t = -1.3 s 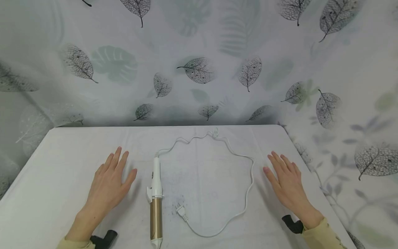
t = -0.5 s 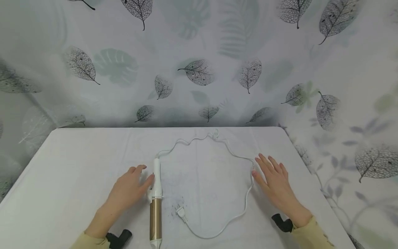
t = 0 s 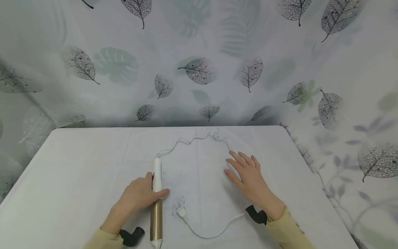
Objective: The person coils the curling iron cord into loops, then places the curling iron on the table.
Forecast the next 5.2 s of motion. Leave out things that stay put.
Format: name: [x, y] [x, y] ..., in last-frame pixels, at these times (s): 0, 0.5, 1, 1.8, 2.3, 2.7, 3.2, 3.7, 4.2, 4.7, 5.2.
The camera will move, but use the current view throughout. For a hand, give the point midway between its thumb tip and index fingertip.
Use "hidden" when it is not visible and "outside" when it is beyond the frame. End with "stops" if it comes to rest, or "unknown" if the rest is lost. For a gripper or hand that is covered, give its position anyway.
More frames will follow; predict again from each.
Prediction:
white and gold curling iron with cord: [157, 196] [158, 188] [161, 180] [166, 183] [165, 189] [167, 195] [169, 202] [170, 196] [166, 184] [158, 178] [153, 174]
left hand: [161, 187] [165, 176] [171, 168] [180, 176] [178, 184] [181, 193] [182, 204] [182, 197] [174, 185] [167, 178] [164, 172]
right hand: [228, 166] [218, 163] [226, 156] [216, 164] [209, 182] [208, 185] [207, 189] [200, 187] [200, 181] [201, 181] [204, 180]

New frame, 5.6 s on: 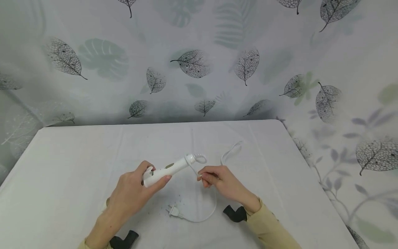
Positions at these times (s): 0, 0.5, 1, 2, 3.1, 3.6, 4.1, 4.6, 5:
white and gold curling iron with cord: [150, 178] [157, 189] [162, 200] [157, 186] [148, 176] [151, 178] [158, 190] [162, 199] [163, 198]
left hand: [163, 177] [169, 192] [171, 204] [165, 187] [158, 174] [161, 178] [168, 192] [172, 203] [172, 201]
right hand: [201, 178] [202, 178] [200, 179] [197, 180] [199, 173] [196, 181] [203, 183] [200, 185] [198, 186]

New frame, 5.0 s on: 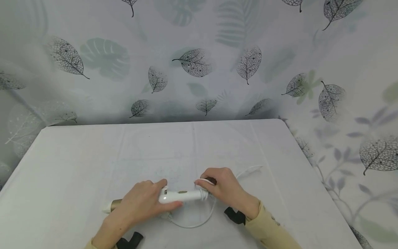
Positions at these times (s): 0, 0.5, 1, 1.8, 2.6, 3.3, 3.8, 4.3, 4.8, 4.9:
white and gold curling iron with cord: [165, 197] [161, 187] [159, 182] [157, 181] [161, 188] [164, 193] [168, 199] [165, 196] [159, 182] [158, 182]
left hand: [174, 200] [169, 188] [168, 185] [169, 182] [172, 190] [173, 196] [177, 202] [175, 198] [168, 183] [167, 182]
right hand: [200, 185] [197, 181] [194, 181] [200, 184] [204, 182] [205, 181] [203, 183] [203, 187] [197, 176] [197, 177]

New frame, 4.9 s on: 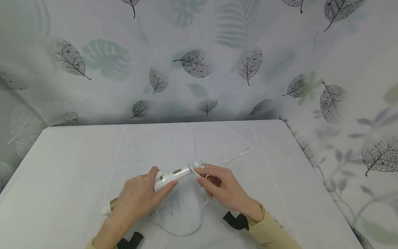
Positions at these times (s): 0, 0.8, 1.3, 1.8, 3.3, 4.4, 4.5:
white and gold curling iron with cord: [159, 182] [155, 179] [156, 179] [156, 180] [168, 201] [156, 190] [156, 190]
left hand: [168, 182] [165, 178] [167, 178] [169, 179] [178, 205] [166, 193] [166, 194]
right hand: [198, 177] [204, 181] [208, 183] [204, 180] [207, 178] [208, 181] [209, 181]

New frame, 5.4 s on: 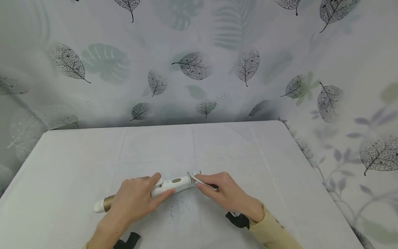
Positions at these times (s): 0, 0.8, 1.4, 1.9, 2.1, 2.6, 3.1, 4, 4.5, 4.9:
white and gold curling iron with cord: [157, 190] [151, 181] [141, 174] [152, 185] [157, 191] [165, 202] [165, 201] [154, 190] [156, 189] [152, 181]
left hand: [165, 191] [160, 181] [155, 173] [167, 184] [173, 190] [179, 207] [175, 205] [162, 195] [164, 192] [162, 183]
right hand: [198, 182] [195, 184] [199, 185] [202, 180] [206, 180] [204, 181] [204, 183] [217, 183] [197, 190] [193, 198]

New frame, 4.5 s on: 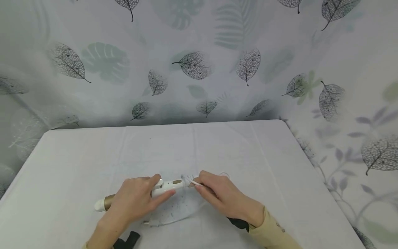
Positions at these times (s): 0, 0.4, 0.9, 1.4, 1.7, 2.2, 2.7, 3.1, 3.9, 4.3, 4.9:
white and gold curling iron with cord: [157, 190] [152, 181] [157, 185] [164, 197] [170, 204] [168, 206] [166, 201] [167, 196] [160, 176] [154, 170] [155, 166]
left hand: [164, 192] [162, 183] [170, 185] [180, 200] [183, 209] [181, 213] [179, 207] [176, 200] [169, 177] [165, 172] [167, 168]
right hand: [197, 190] [193, 198] [199, 193] [201, 186] [200, 184] [208, 177] [213, 158] [220, 150] [209, 197] [211, 211] [212, 198]

